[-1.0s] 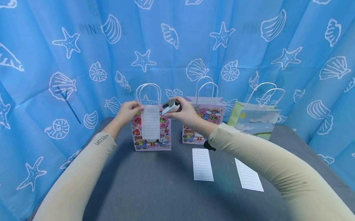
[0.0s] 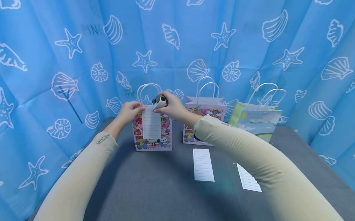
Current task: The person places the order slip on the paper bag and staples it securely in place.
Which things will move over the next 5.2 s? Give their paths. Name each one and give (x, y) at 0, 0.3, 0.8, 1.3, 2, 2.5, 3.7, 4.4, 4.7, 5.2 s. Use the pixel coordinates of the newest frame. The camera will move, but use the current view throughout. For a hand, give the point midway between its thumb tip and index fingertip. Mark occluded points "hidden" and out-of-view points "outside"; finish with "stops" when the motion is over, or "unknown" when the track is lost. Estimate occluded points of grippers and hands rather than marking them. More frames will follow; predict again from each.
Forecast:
white and green stapler: (160, 103) (154, 102) (149, 101) (149, 105) (147, 104) (148, 104) stops
right hand: (158, 104) (153, 102) (150, 104) (149, 108) (150, 110) stops

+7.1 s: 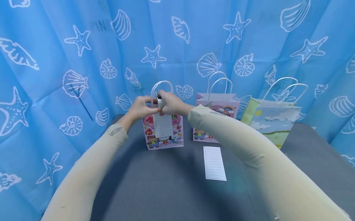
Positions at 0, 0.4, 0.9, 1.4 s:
white and green stapler: (160, 103) (160, 103) (181, 87) (227, 97)
left hand: (163, 106) (161, 107) (156, 105) (150, 101)
right hand: (161, 106) (162, 105) (181, 89) (225, 96)

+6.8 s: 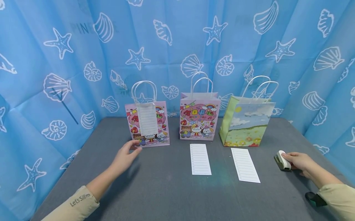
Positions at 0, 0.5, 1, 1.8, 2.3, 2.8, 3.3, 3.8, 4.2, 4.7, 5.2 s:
left hand: (144, 145) (147, 146) (154, 147) (168, 152) (175, 151) (184, 151) (190, 150) (193, 150) stops

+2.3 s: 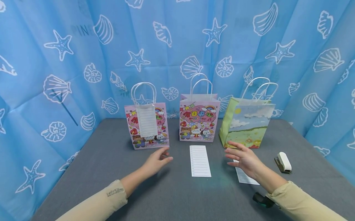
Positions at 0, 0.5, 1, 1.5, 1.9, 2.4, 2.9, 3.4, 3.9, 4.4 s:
white order slip: (200, 161) (200, 161) (200, 161) (200, 161) (200, 161) (200, 161) (200, 160) (199, 160) (196, 161) (197, 153)
left hand: (174, 153) (184, 153) (190, 152) (193, 151) (194, 150) (195, 150) (196, 151) (197, 153) (195, 151) (197, 143)
right hand: (231, 145) (218, 149) (213, 149) (209, 150) (208, 151) (208, 151) (207, 152) (207, 153) (208, 146) (210, 137)

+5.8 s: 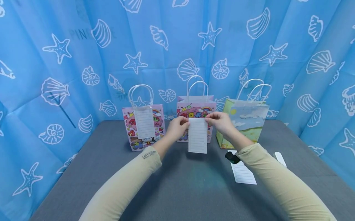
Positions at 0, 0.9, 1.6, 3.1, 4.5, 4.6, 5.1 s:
white order slip: (197, 135) (195, 126) (196, 120) stops
left hand: (193, 122) (194, 111) (187, 95) (194, 107) stops
right hand: (209, 119) (208, 111) (207, 106) stops

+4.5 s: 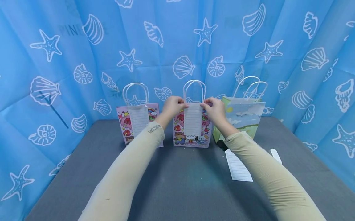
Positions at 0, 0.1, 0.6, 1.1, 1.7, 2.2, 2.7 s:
right hand: (205, 103) (206, 103) (206, 103) (211, 101) (236, 104) (255, 107) (273, 112)

